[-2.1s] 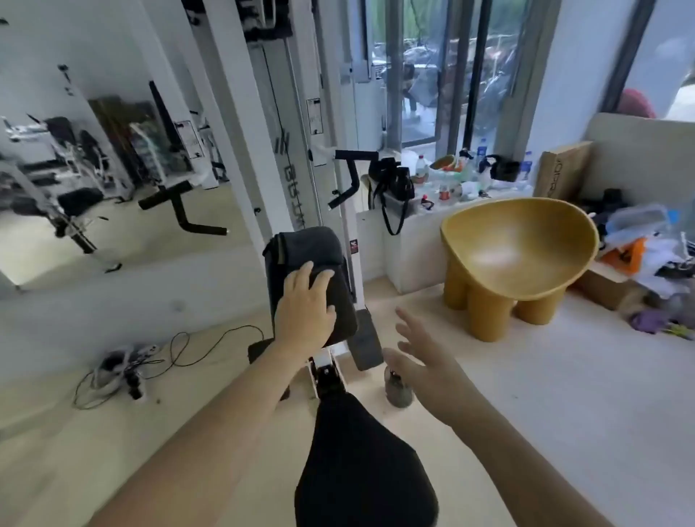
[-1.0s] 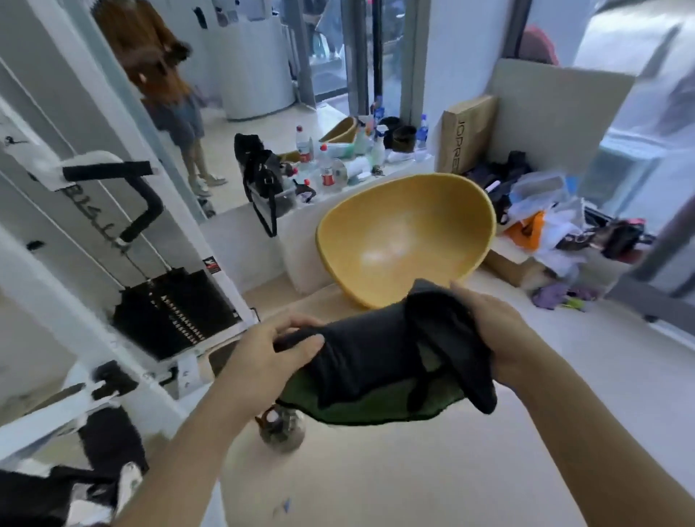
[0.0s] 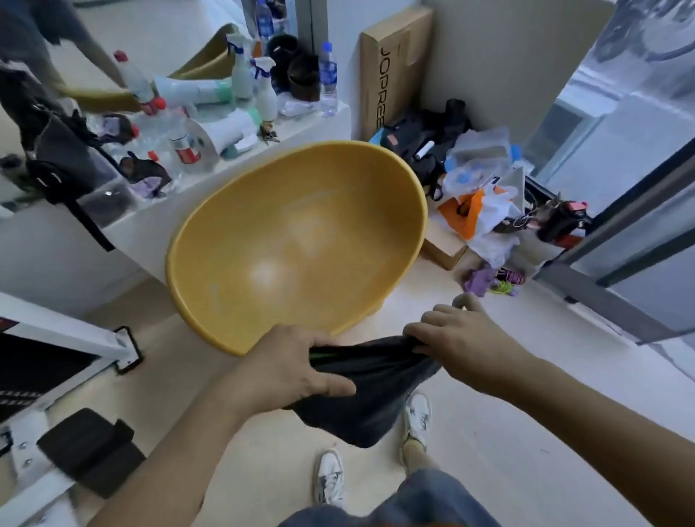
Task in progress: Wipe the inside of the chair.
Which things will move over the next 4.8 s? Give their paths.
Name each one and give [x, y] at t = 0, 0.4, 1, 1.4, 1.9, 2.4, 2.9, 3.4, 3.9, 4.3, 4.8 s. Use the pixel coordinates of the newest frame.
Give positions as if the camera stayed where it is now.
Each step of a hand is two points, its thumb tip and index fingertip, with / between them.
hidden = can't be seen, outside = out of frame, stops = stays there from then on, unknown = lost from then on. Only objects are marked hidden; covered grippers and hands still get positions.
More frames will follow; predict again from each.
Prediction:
dark gray and green towel: [364, 386] [390, 290] [384, 296] [379, 309] [396, 321] [385, 336] [373, 343] [372, 335] [372, 335] [350, 353] [348, 355]
left hand: [357, 379]/[351, 374] [359, 289]/[366, 284] [396, 307]/[393, 283] [349, 324]/[353, 310] [363, 342]/[365, 319] [369, 337]/[361, 335] [361, 336]/[358, 335] [353, 362]/[342, 357] [330, 375]/[318, 371] [324, 376]/[312, 377] [314, 368]/[315, 377]
right hand: [420, 348]/[414, 346] [419, 266]/[418, 271] [388, 285]/[382, 277] [369, 294]/[370, 289] [366, 304]/[379, 298] [358, 325]/[357, 322] [355, 335]/[351, 332] [358, 322]/[353, 318] [355, 322]/[350, 317] [317, 349]/[310, 345] [319, 358]/[310, 346]

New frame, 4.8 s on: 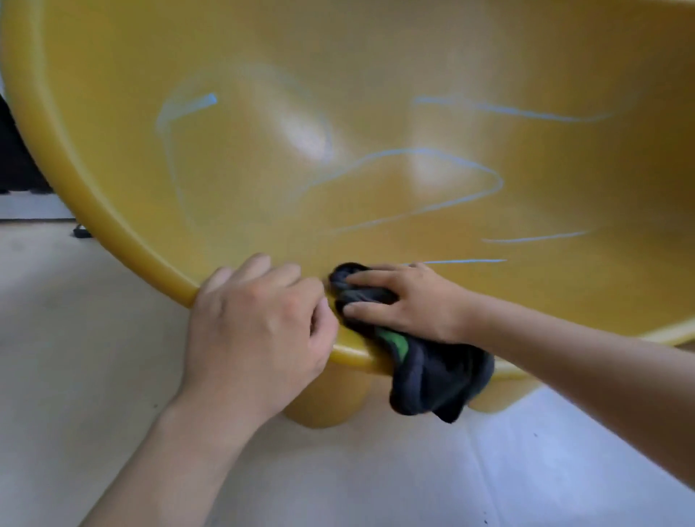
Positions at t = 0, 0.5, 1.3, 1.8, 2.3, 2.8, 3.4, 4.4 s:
dark gray and green towel: [424, 353] [465, 329] [298, 313] [241, 241] [196, 201] [188, 157] [231, 72] [236, 181]
left hand: [315, 299]/[300, 324] [403, 311]/[373, 328] [309, 328]/[261, 313] [226, 315]/[179, 281] [97, 138]/[53, 64] [77, 10]/outside [60, 1]/outside [181, 109]/[190, 81]
right hand: [343, 304]/[336, 275] [410, 268]/[398, 259] [222, 259]/[208, 241] [157, 153]/[156, 129] [125, 97]/[111, 69] [155, 80]/[122, 45] [213, 25]/outside [178, 155]/[171, 124]

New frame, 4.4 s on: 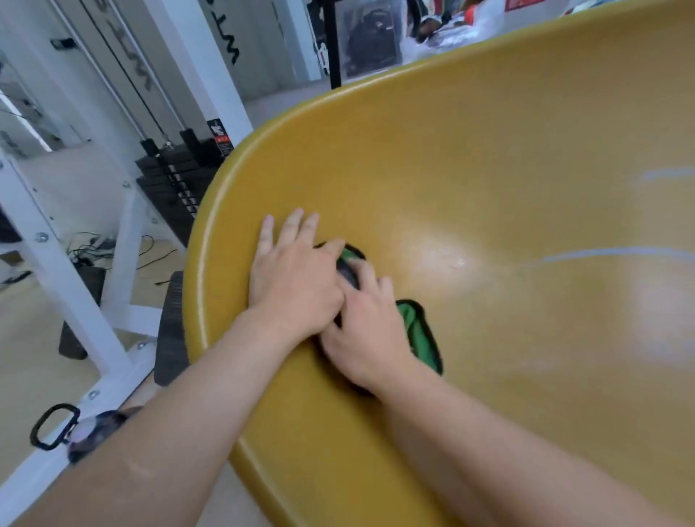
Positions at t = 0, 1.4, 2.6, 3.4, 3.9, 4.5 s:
dark gray and green towel: [380, 321] [517, 451] outside outside outside [523, 330]
left hand: [331, 261]/[345, 225] [379, 370]/[376, 356] outside unknown
right hand: [327, 299]/[326, 264] [457, 395]/[446, 356] unknown

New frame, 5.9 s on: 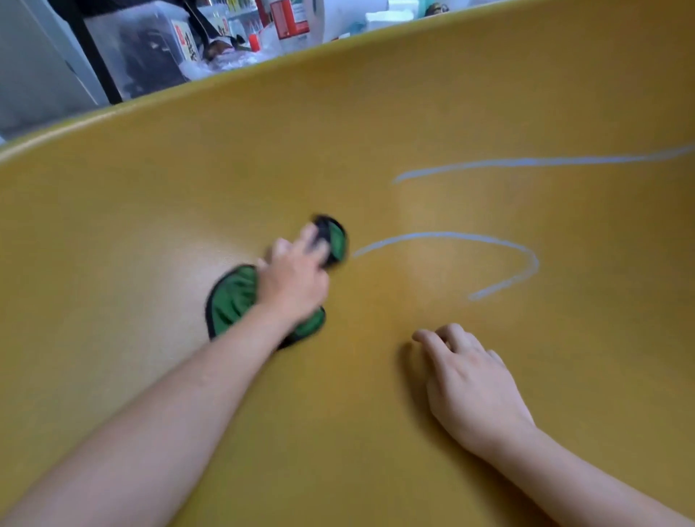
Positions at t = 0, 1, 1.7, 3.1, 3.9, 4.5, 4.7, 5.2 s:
dark gray and green towel: [277, 288] [240, 421] [300, 323] [513, 329] [533, 271] [421, 341] [357, 383] [367, 386]
left hand: [321, 270]/[331, 243] [119, 326]/[149, 305] [122, 170]/[123, 110] [282, 359]/[277, 311] [329, 353]/[321, 311] [312, 341]/[312, 327] [275, 330]/[289, 332] [368, 329]/[350, 294]
right hand: [438, 364]/[412, 325] [163, 410]/[189, 336] [268, 288]/[276, 253] [469, 293]/[470, 265] [509, 250]/[504, 217] [389, 307]/[390, 275] [337, 354]/[312, 324] [427, 311]/[415, 286]

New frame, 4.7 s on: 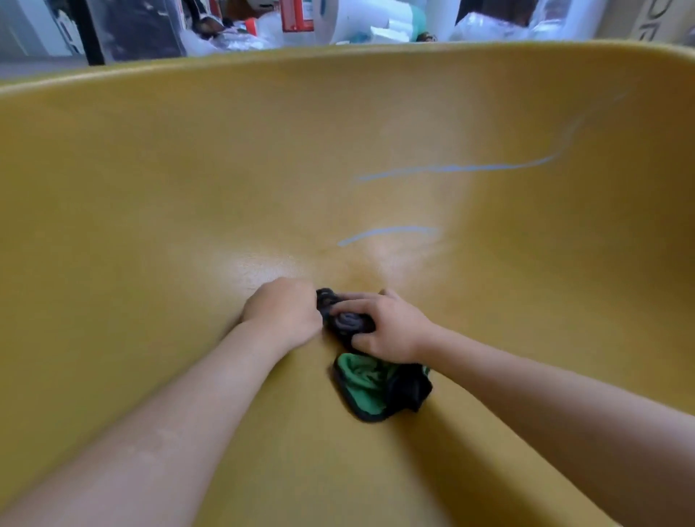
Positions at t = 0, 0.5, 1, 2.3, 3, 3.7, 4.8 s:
dark gray and green towel: [375, 359] [392, 357] [278, 291] [402, 297] [329, 278] [301, 392] [215, 241]
left hand: [301, 308]/[308, 312] [394, 306]/[372, 275] [328, 274]/[312, 245] [448, 308]/[473, 295] [360, 278]/[370, 250] [308, 330]/[308, 306] [173, 77]/[142, 56]
right hand: [356, 332]/[328, 306] [434, 294]/[420, 273] [411, 304]/[395, 279] [496, 272]/[495, 241] [449, 290]/[434, 268] [319, 327]/[330, 300] [201, 232]/[213, 189]

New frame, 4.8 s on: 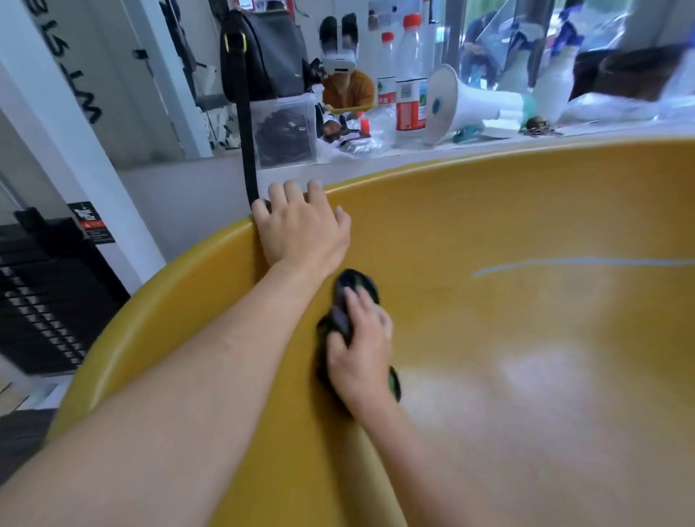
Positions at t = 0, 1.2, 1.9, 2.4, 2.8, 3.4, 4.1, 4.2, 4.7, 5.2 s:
dark gray and green towel: [353, 342] [417, 349] [500, 315] [498, 332] [501, 294] [534, 320] [563, 399] [585, 420] [563, 459] [587, 473]
left hand: [336, 205]/[310, 187] [326, 223]/[312, 180] [415, 213]/[402, 152] [432, 205]/[430, 146] [436, 200]/[429, 146] [439, 203]/[432, 144] [535, 331]/[532, 306] [548, 360]/[545, 337] [513, 384]/[499, 364] [505, 403]/[495, 380]
right hand: [343, 334]/[350, 290] [403, 335]/[374, 303] [472, 306]/[460, 274] [457, 327]/[436, 304] [462, 289]/[455, 252] [518, 285]/[496, 253] [530, 387]/[513, 343] [555, 400]/[522, 361] [560, 414]/[521, 375] [546, 422]/[533, 396]

